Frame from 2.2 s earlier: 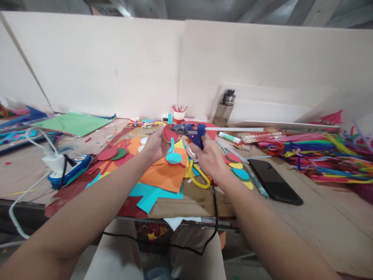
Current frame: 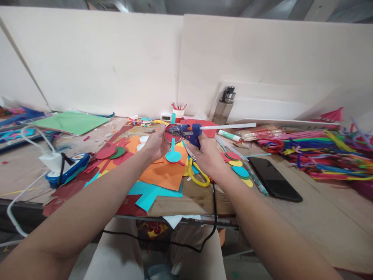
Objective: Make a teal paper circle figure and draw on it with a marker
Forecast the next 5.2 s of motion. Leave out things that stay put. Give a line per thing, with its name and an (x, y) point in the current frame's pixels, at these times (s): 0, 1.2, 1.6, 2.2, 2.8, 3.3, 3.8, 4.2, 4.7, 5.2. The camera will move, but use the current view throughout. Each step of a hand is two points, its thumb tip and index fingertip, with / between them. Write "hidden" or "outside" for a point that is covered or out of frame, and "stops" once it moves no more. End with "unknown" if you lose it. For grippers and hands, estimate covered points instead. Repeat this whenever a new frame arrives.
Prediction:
blue hot glue gun: (191, 133) (198, 129) (199, 130) (206, 129) (198, 143) (200, 146) hidden hidden hidden hidden
round craft figure with teal strips: (172, 133) (170, 131) (171, 130) (163, 128) (162, 126) (162, 124) (167, 127) (176, 133) stops
teal paper circle: (173, 156) (173, 156) (173, 156) (173, 156) (173, 156) (173, 153) (180, 138) (184, 132) (183, 133) (189, 133)
left hand: (165, 122)/(179, 122) (161, 120)/(174, 122) (163, 120)/(173, 122) (153, 119)/(165, 118) (153, 115)/(165, 117) (153, 114)/(165, 114) (160, 117)/(170, 117) (173, 124)/(182, 125) stops
right hand: (189, 143)/(189, 135) (194, 138)/(194, 134) (197, 139)/(196, 132) (203, 136)/(202, 135) (192, 143)/(198, 141) (170, 157)/(175, 150) (185, 133)/(184, 138) (181, 136)/(186, 127) (179, 139)/(186, 128) (187, 131)/(193, 127)

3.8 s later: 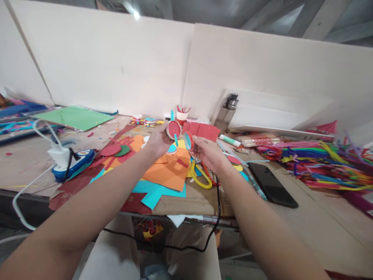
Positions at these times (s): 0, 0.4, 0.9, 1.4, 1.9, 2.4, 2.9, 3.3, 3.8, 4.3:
round craft figure with teal strips: (174, 129) (183, 135) (185, 137) (185, 136) (186, 137) stops
teal paper circle: (188, 141) (191, 135) (191, 136) (196, 137) (192, 138) (191, 139) (188, 138) stops
left hand: (168, 119)/(177, 120) (180, 126)/(188, 128) (183, 128)/(190, 127) (182, 128)/(189, 129) (186, 130)/(190, 132) (188, 132)/(193, 132) (183, 129)/(191, 133) (180, 128)/(191, 131) (185, 134)/(192, 132) (187, 136)/(192, 131)
right hand: (192, 136)/(190, 141) (188, 139)/(193, 131) (186, 142)/(192, 131) (194, 135)/(198, 130) (186, 143)/(194, 131) (185, 143)/(193, 131) (191, 138)/(196, 132) (192, 137)/(193, 141) stops

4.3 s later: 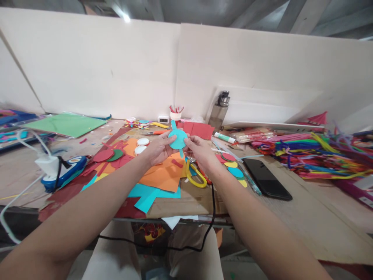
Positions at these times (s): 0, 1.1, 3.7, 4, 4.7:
round craft figure with teal strips: (177, 139) (177, 141) (164, 132) (168, 135) (164, 131)
teal paper circle: (177, 139) (177, 142) (165, 132) (168, 136) (165, 131)
left hand: (178, 136)/(183, 130) (182, 139)/(183, 136) (166, 128)/(163, 127) (170, 135)/(169, 131) (165, 136)/(166, 131)

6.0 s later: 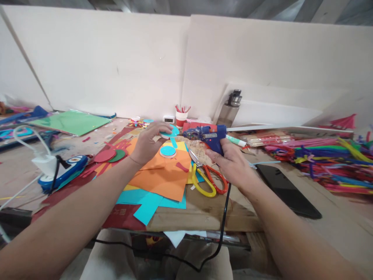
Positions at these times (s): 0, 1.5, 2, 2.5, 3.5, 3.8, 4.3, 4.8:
blue hot glue gun: (210, 136) (211, 149) (216, 154) (216, 154) hidden hidden hidden hidden
round craft figure with teal strips: (170, 132) (167, 132) (169, 135) (170, 138) (182, 147) stops
teal paper circle: (170, 132) hidden hidden hidden (182, 148) (182, 149) stops
small red paper strip: (181, 166) (181, 166) (181, 166) (179, 166) (199, 144) (194, 149) (189, 149) (190, 146)
right hand: (208, 148)/(205, 145) (212, 151)/(216, 149) (184, 168)/(183, 170) (183, 166)/(183, 169) (204, 145)/(203, 146) (197, 150)/(197, 151) (194, 152)/(193, 153) (192, 152)/(193, 145)

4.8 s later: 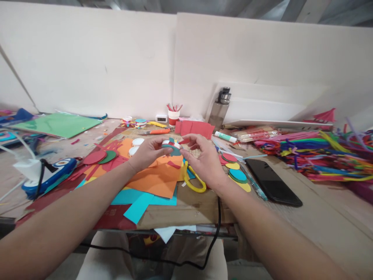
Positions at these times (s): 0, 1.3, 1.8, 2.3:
small red paper strip: (179, 143) (188, 143) stops
right hand: (181, 149)/(182, 142) (185, 143)/(185, 151) (184, 144)/(185, 142) (185, 144)/(185, 142)

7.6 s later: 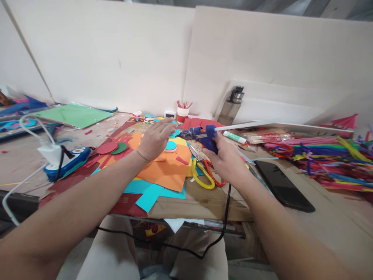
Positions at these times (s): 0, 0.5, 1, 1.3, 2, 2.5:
blue hot glue gun: (204, 137) (202, 141) (212, 142) (207, 145) (208, 150) (208, 150)
left hand: (168, 132)/(176, 134) (167, 133)/(175, 132) (168, 130)/(166, 125) (170, 131)/(168, 127) (171, 133)/(170, 129) (171, 135)/(171, 131)
right hand: (203, 147)/(202, 136) (206, 149)/(203, 143) (209, 144)/(207, 147) (209, 147)/(213, 147) (182, 160)/(181, 162) (185, 156)/(183, 160)

